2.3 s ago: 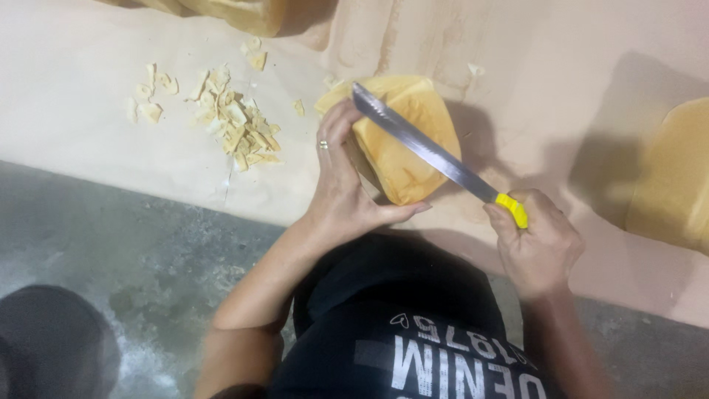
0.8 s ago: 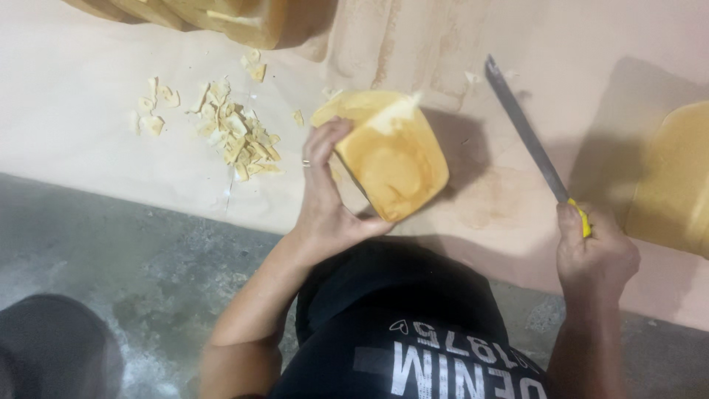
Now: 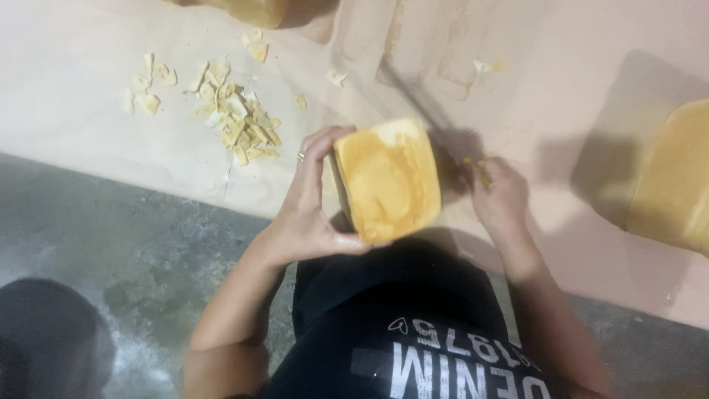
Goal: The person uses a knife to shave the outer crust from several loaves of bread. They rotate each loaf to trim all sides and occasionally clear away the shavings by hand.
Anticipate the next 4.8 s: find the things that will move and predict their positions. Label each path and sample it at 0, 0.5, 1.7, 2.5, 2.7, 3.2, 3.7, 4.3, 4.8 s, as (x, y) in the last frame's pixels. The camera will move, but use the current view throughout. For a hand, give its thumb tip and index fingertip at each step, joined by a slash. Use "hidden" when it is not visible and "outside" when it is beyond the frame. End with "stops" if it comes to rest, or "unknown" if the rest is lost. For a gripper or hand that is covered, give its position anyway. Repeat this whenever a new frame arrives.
long knife with yellow and green handle: (441, 131) (483, 109) (454, 218) (451, 212) (471, 209) (476, 203) (507, 207) (495, 153) (483, 118)
golden-brown bread loaf: (385, 181) (415, 179) (408, 175) (418, 190) (418, 190) (419, 200) (420, 208) (421, 215) (416, 197)
left hand: (382, 245)/(350, 132) (383, 228)/(400, 117) (391, 230)/(383, 136) (386, 247)/(403, 150) (394, 239)/(408, 144) (403, 243)/(405, 142) (405, 248)/(407, 158) (403, 259)/(413, 166) (401, 133)/(410, 143)
right hand: (470, 170)/(471, 175) (471, 171)/(472, 138) (506, 229)/(545, 216) (501, 219)/(543, 201) (501, 215)/(548, 202) (527, 214)/(554, 205) (530, 217)/(557, 210) (525, 191)/(538, 196) (459, 195)/(462, 168)

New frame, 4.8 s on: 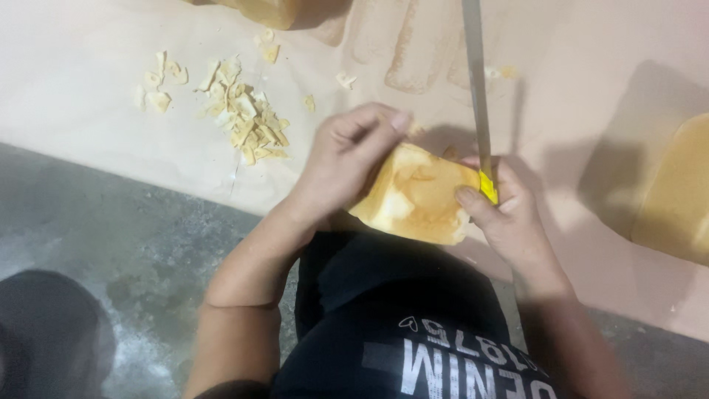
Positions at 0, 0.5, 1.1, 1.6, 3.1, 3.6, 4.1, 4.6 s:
long knife with yellow and green handle: (481, 116) (479, 122) (465, 158) (336, 105) stops
golden-brown bread loaf: (414, 194) (411, 174) (386, 125) (433, 116) (506, 148) (487, 140) outside outside
left hand: (401, 129)/(409, 140) (383, 221)/(375, 120) (345, 96)/(390, 87) (408, 114)/(387, 84) (489, 229)/(520, 202) (488, 246)/(497, 241) unknown
right hand: (457, 193)/(460, 167) (470, 168)/(468, 149) (471, 153)/(461, 155) (470, 146)/(444, 135) (527, 167)/(499, 161) (504, 172)/(462, 162) outside outside

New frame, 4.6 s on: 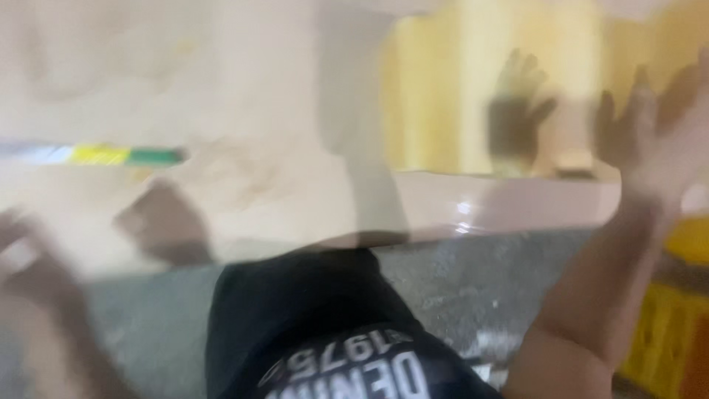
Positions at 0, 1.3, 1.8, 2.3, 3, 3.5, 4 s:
long knife with yellow and green handle: (61, 154) (337, 108) (306, 97) (391, 101) (372, 116) (292, 125) (318, 100)
pale yellow bread loaf: hidden hidden hidden hidden (233, 140) (253, 150) (236, 150)
right hand: (626, 118)/(660, 81) (390, 161)/(399, 143) (355, 144)/(356, 121) (402, 149)/(411, 144) (398, 155)/(409, 147) (359, 148)/(370, 145) (367, 137)/(371, 142)

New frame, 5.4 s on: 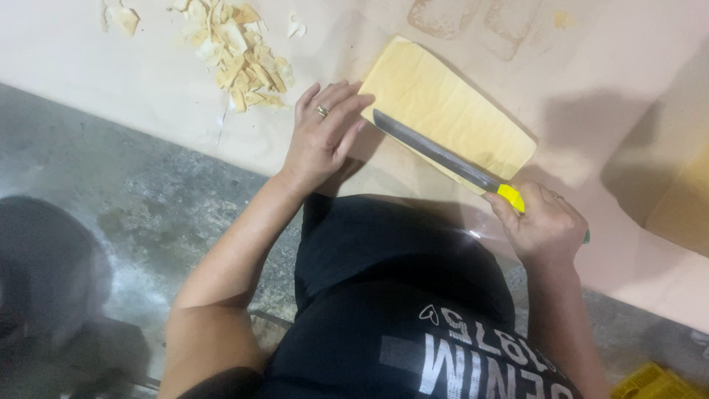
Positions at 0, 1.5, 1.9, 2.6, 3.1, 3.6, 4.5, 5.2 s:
long knife with yellow and green handle: (476, 177) (482, 184) (475, 192) (485, 183) (498, 181) (489, 183) (475, 184) (551, 141)
left hand: (361, 125)/(368, 99) (348, 128)/(367, 111) (364, 124)/(353, 116) (354, 125)/(376, 110) (302, 72)/(307, 55) (362, 119)/(373, 104) (347, 111)/(335, 101) (429, 151)/(400, 69)
right hand: (484, 197)/(516, 196) (493, 204)/(523, 202) (493, 211)/(514, 196) (496, 205)/(519, 197) (507, 201)/(533, 194) (497, 203)/(524, 198) (497, 204)/(516, 192) (509, 178)/(497, 173)

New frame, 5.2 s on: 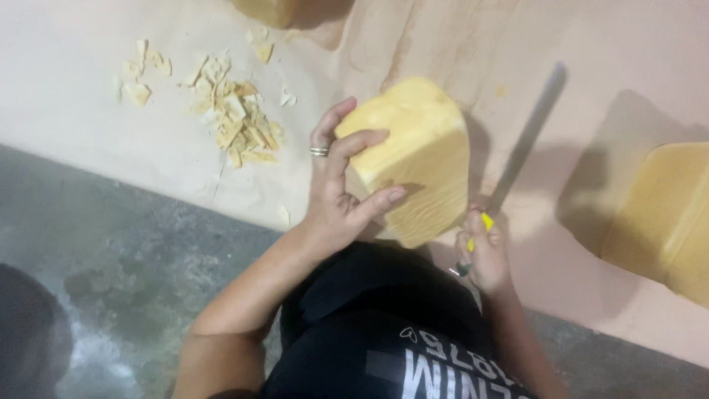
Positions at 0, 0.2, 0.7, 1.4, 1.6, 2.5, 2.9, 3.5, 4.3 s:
long knife with yellow and green handle: (510, 175) (519, 158) (478, 220) (473, 226) (500, 234) (550, 191) (497, 221) (452, 228) (492, 247)
pale yellow bread loaf: (405, 158) (411, 159) (431, 170) (433, 182) (433, 183) (427, 195) (406, 190) (416, 166) (418, 167)
left hand: (399, 188)/(368, 125) (405, 211)/(364, 106) (406, 222)/(400, 128) (398, 232)/(408, 140) (397, 228)/(405, 142) (396, 252)/(412, 145) (384, 238)/(384, 142) (403, 213)/(381, 126) (407, 216)/(385, 127)
right hand: (479, 210)/(469, 206) (495, 204)/(486, 204) (517, 242)/(548, 223) (521, 256)/(551, 241) (525, 250)/(562, 235) (585, 218)/(593, 217) (534, 239)/(541, 234) (484, 253)/(514, 244) (508, 263)/(538, 261)

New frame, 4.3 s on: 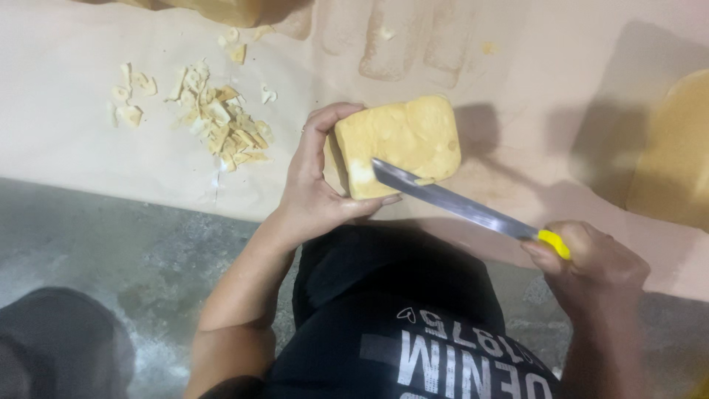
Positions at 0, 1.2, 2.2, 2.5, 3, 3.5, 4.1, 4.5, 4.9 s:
long knife with yellow and green handle: (498, 222) (538, 198) (508, 206) (514, 204) (546, 180) (523, 115) (501, 94) (477, 188) (488, 194)
pale yellow bread loaf: (397, 145) (391, 150) (403, 171) (401, 170) (396, 176) (386, 139) (420, 165) stops
left hand: (393, 197)/(354, 109) (387, 199)/(353, 112) (386, 217)/(370, 129) (383, 216)/(367, 129) (376, 221)/(361, 132) (329, 167)/(321, 105) (439, 225)/(399, 136) (429, 211)/(377, 126) (436, 213)/(383, 129)
right hand: (516, 237)/(549, 232) (555, 226)/(568, 229) (533, 218)/(560, 212) (531, 215)/(558, 213) (563, 204)/(564, 205) (488, 169)/(479, 163) (463, 158)/(473, 134) (503, 208)/(533, 203) (511, 213)/(538, 211)

